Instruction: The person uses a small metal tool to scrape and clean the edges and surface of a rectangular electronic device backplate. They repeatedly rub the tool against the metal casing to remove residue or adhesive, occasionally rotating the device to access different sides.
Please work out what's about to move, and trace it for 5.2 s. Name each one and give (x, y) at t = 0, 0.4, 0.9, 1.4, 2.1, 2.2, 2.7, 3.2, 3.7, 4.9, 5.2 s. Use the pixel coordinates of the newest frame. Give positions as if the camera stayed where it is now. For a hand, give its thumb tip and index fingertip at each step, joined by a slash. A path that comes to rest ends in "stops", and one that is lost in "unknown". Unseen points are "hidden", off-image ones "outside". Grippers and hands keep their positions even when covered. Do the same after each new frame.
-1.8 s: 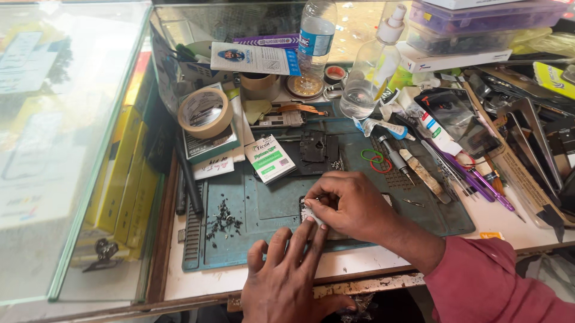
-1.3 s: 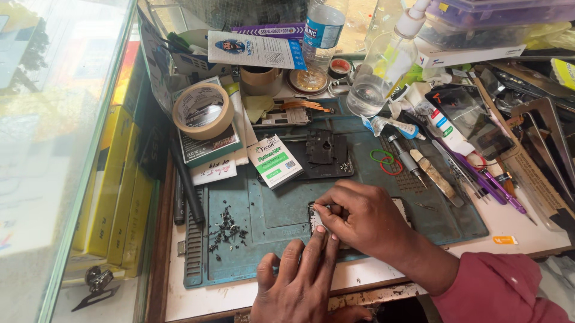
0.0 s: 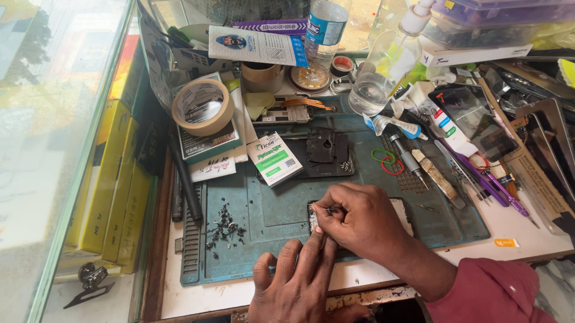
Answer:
silver phone backplate with black rim: (359, 223) (358, 223) (359, 224) (374, 225) (371, 220) (369, 218) (365, 220) (366, 226) (360, 220) stops
small thin metal scraping tool: (314, 206) (314, 203) (382, 199) (427, 210) (433, 213) (434, 214) (406, 228) (403, 219) stops
left hand: (366, 309)/(324, 235) (365, 311)/(322, 237) (367, 310)/(328, 235) (347, 266)/(356, 189) (341, 253)/(347, 189) (340, 251)/(347, 194) (339, 256)/(346, 201) (355, 266)/(343, 206) (340, 262)/(309, 192) (359, 270)/(311, 204) (344, 265)/(306, 209)
right hand: (313, 211)/(325, 209) (313, 207)/(330, 208) (389, 202)/(390, 198) (432, 216)/(435, 214) (437, 219)/(438, 218) (438, 220)/(438, 219) (413, 232)/(414, 225) (411, 222)/(412, 214) (407, 223)/(411, 217) (408, 219)/(410, 213) (410, 219)/(409, 212)

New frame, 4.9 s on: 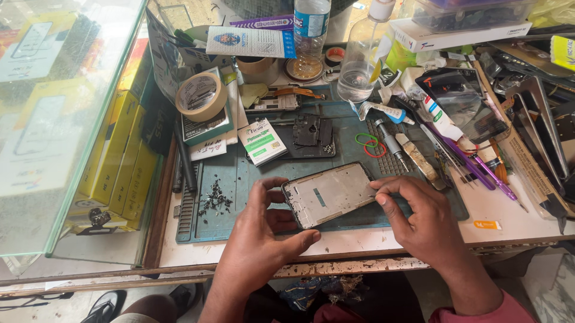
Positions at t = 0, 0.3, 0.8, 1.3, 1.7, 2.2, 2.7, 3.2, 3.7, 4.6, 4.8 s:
small thin metal scraping tool: (374, 196) (374, 195) (374, 196) (373, 197) (373, 197) (378, 193) (381, 189) (377, 191) (356, 183) (294, 211) (292, 210)
left hand: (317, 235)/(285, 179) (307, 231)/(284, 185) (280, 201)/(286, 186) (277, 200)/(292, 209) (277, 206)/(289, 211) (304, 227)/(282, 191) (303, 227)/(280, 195) (307, 251)/(285, 211) (317, 252)/(308, 239) (332, 262)/(310, 229) (333, 264)/(311, 231)
right hand: (379, 197)/(381, 192) (380, 197)/(380, 191) (379, 197)/(381, 193) (378, 200)/(380, 196) (378, 199)/(381, 194) (382, 195)/(384, 190) (388, 189)/(384, 182) (382, 191)/(384, 185) (361, 184)/(363, 177) (297, 215)/(302, 210) (296, 215)/(305, 210)

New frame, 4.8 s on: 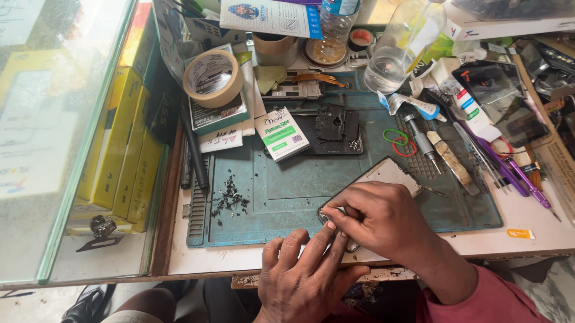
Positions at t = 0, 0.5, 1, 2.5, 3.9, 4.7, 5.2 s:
small thin metal scraping tool: (322, 209) (323, 210) (331, 203) (394, 157) (400, 156) (398, 157) (382, 176)
left hand: (364, 268)/(341, 232) (364, 267)/(339, 233) (365, 268)/(341, 232) (365, 249)/(324, 194) (357, 258)/(320, 197) (359, 258)/(322, 196) (363, 259)/(315, 199)
right hand: (326, 215)/(335, 210) (326, 217)/(336, 210) (336, 207)/(350, 206) (393, 158)/(401, 164) (402, 160)/(407, 156) (400, 158)/(404, 154) (388, 182)/(386, 167)

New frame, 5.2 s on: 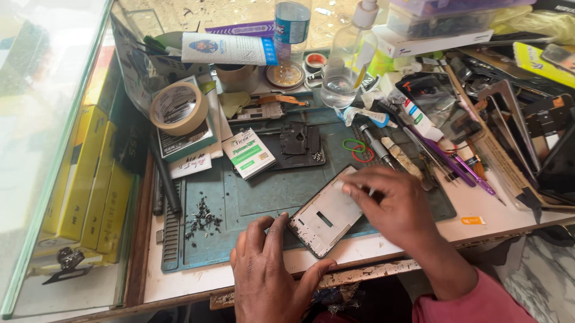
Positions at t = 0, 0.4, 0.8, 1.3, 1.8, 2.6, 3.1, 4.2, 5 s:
small thin metal scraping tool: (340, 184) (300, 218) (294, 221) (294, 222) (303, 214) (298, 219) (299, 216) (335, 185) (352, 170)
right hand: (345, 189)/(342, 175) (307, 219)/(308, 211) (300, 225)/(308, 218) (299, 226)/(311, 220) (303, 217)/(318, 217) (301, 223)/(317, 222) (302, 221)/(317, 221) (337, 188)/(349, 191) (352, 172)/(364, 177)

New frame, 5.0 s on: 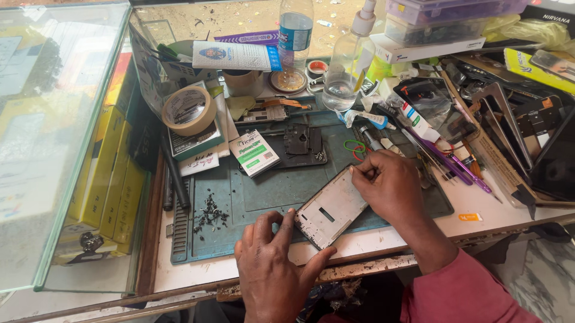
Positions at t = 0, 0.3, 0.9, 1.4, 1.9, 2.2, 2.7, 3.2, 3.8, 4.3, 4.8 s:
small thin metal scraping tool: (353, 169) (352, 172) (298, 218) (298, 219) (298, 213) (296, 219) (295, 215) (296, 217) (298, 216) (305, 226) (324, 243)
right hand: (354, 170)/(364, 175) (351, 174)/(358, 178) (302, 221)/(307, 215) (302, 222)/(308, 215) (301, 218)/(312, 215) (303, 223)/(312, 217) (298, 219)/(310, 216) (304, 219)/(306, 213) (304, 218)/(304, 211) (311, 226)/(307, 220) (329, 243)/(325, 236)

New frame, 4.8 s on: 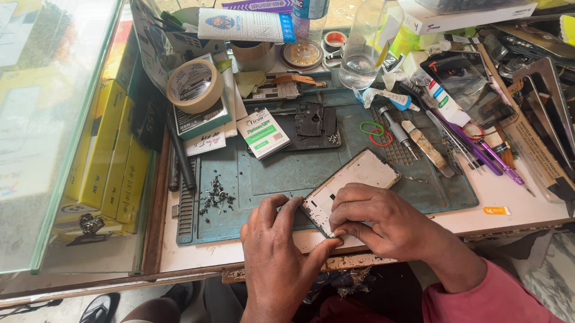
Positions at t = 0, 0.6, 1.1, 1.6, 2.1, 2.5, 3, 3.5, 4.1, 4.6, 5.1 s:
small thin metal scraping tool: (335, 233) (318, 219) (304, 203) (310, 202) (317, 195) (315, 199) (325, 187) (307, 201) (313, 195) (328, 186) (317, 197)
right hand: (340, 234)/(336, 226) (325, 220)/(321, 211) (309, 201)/(315, 196) (312, 204)/(322, 202) (321, 198)/(329, 196) (318, 204)/(326, 200) (328, 191)/(336, 190) (313, 206)/(324, 205) (315, 199)/(324, 194) (331, 190)/(342, 189) (319, 199)/(328, 197)

